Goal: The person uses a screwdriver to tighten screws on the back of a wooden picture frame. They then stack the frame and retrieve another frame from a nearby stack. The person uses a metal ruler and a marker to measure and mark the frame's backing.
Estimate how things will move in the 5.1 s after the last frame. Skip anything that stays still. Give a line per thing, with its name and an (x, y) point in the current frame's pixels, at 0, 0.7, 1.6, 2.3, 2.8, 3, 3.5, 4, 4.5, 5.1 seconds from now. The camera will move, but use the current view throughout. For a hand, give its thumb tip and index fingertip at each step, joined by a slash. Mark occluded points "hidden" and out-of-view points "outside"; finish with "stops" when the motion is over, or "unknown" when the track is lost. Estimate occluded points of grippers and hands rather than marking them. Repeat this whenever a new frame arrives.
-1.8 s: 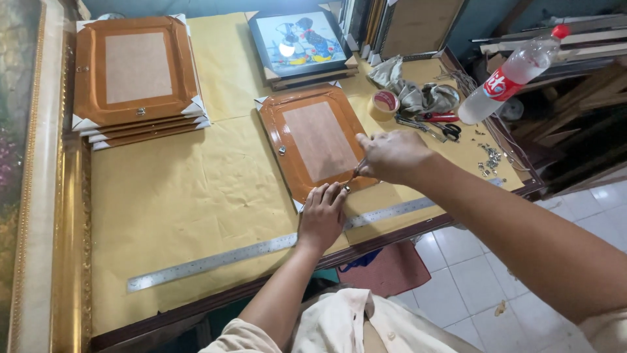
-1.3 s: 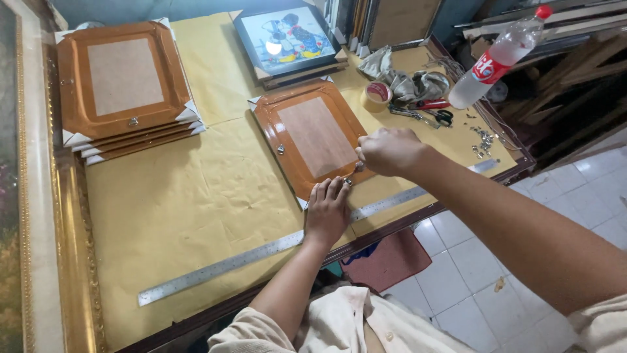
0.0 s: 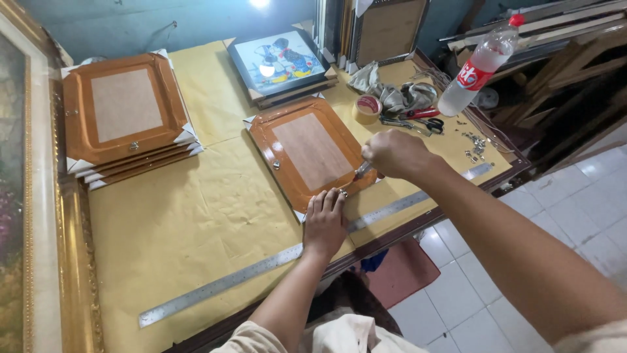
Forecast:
red-collared screwdriver: (362, 171) (401, 164) (406, 156) (411, 144) (416, 146) stops
orange-backed picture frame with metal hangers: (311, 150) (321, 150) (323, 145) (323, 145) (323, 144) (318, 148) (310, 145) (262, 152) (242, 136) (168, 117)
left hand: (342, 215)/(343, 195) (356, 196)/(353, 193) (408, 163)/(404, 147) (396, 164)/(395, 150) (301, 200)/(283, 202) (296, 203)/(287, 203) (274, 190)/(264, 196) (202, 205)/(195, 233) (175, 203)/(177, 223) (100, 186)/(102, 191)
right hand: (368, 150)/(376, 169) (418, 172)/(409, 169) (425, 162)/(423, 148) (426, 144)/(419, 136) (387, 151)/(377, 147) (380, 155)/(370, 155) (371, 148)/(365, 149) (329, 145)/(328, 150) (300, 154)/(300, 155) (234, 116)/(226, 127)

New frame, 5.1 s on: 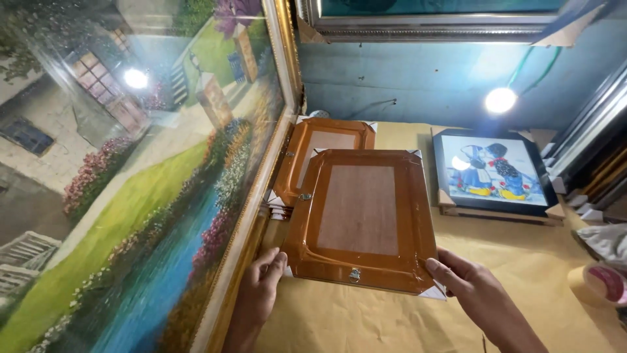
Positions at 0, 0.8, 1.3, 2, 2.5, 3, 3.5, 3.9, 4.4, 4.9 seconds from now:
orange-backed picture frame with metal hangers: (359, 211) (336, 166) (327, 162) stops
left hand: (282, 255)/(279, 247) (281, 191)/(277, 187) (290, 186)/(271, 180) (328, 279)/(312, 259) (336, 295)/(319, 275) (331, 303)/(322, 287) (374, 326)/(377, 301) (385, 321)/(379, 299) (406, 334)/(381, 310) (542, 298)/(515, 291)
right hand: (431, 261)/(412, 258) (374, 204)/(379, 195) (357, 196)/(369, 189) (376, 253)/(375, 233) (374, 267)/(375, 248) (407, 324)/(404, 293) (414, 335)/(415, 302) (416, 337)/(419, 305) outside/(426, 317) (590, 318)/(574, 316)

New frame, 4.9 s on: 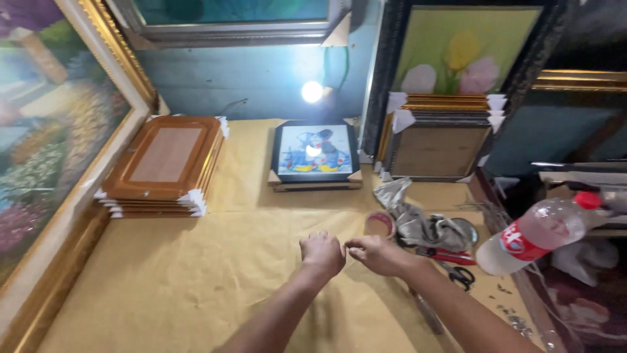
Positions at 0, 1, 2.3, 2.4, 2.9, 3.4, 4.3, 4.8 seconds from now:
dark ornate picture frame with taped backing: (437, 151) (428, 153) (431, 181) (437, 185) (406, 178) (303, 201) (293, 248) (288, 251)
left hand: (345, 247)/(332, 246) (427, 131)/(441, 91) (423, 181)/(426, 178) (427, 182)/(427, 182) (372, 170)/(383, 171) (253, 207)/(265, 198) (244, 300)/(248, 284) (242, 302)/(246, 285)
right hand: (349, 249)/(346, 252) (457, 118)/(465, 82) (460, 204)/(453, 175) (472, 201)/(456, 185) (462, 179)/(454, 179) (334, 197)/(337, 188) (304, 303)/(306, 273) (306, 304)/(303, 273)

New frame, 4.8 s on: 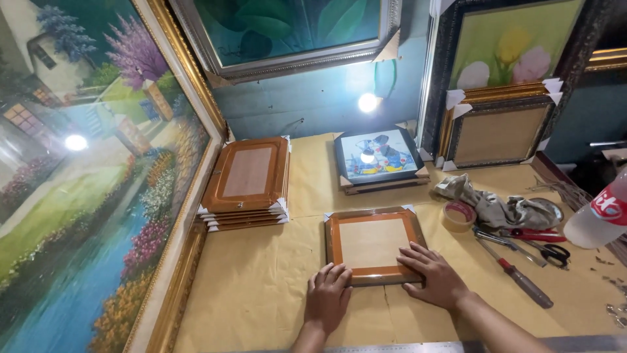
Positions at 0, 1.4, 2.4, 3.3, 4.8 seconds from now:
dark ornate picture frame with taped backing: (373, 243) (370, 260) stops
long metal ruler: (431, 348) (431, 348) outside (496, 305) (507, 278)
left hand: (349, 287)/(350, 271) (346, 326)/(346, 296) outside/(373, 333) (371, 335)/(356, 302) (342, 284)/(313, 289)
right hand: (405, 286)/(398, 258) (410, 305)/(413, 288) outside/(398, 344) (460, 293)/(477, 302) (433, 280)/(429, 276)

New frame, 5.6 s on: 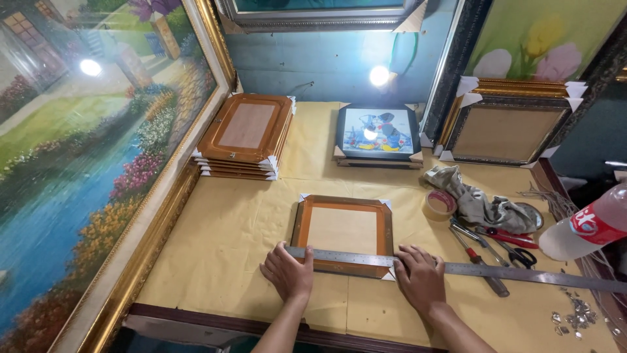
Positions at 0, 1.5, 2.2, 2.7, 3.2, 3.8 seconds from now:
red-collared screwdriver: (480, 263) (480, 263) (443, 250) (444, 249) (430, 284) (422, 250)
long metal ruler: (458, 269) (485, 269) (481, 265) (483, 271) (472, 271) (468, 270)
right hand: (396, 261)/(394, 254) (435, 249)/(435, 237) (439, 244)/(433, 237) (439, 249)/(435, 239) (403, 276)/(397, 259) (428, 248)/(431, 221)

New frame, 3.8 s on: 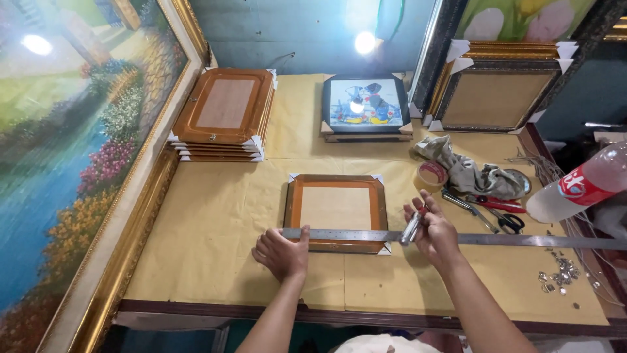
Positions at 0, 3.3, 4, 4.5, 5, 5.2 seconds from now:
red-collared screwdriver: (415, 223) (540, 126) (391, 233) (388, 235) (387, 254) (383, 256)
long metal ruler: (460, 239) (463, 235) (459, 241) (450, 240) (440, 243) (440, 245)
right hand: (421, 220)/(423, 193) (475, 105)/(448, 103) (355, 229)/(351, 221) (363, 223)/(356, 224) (391, 231)/(395, 235) (389, 228)/(395, 231)

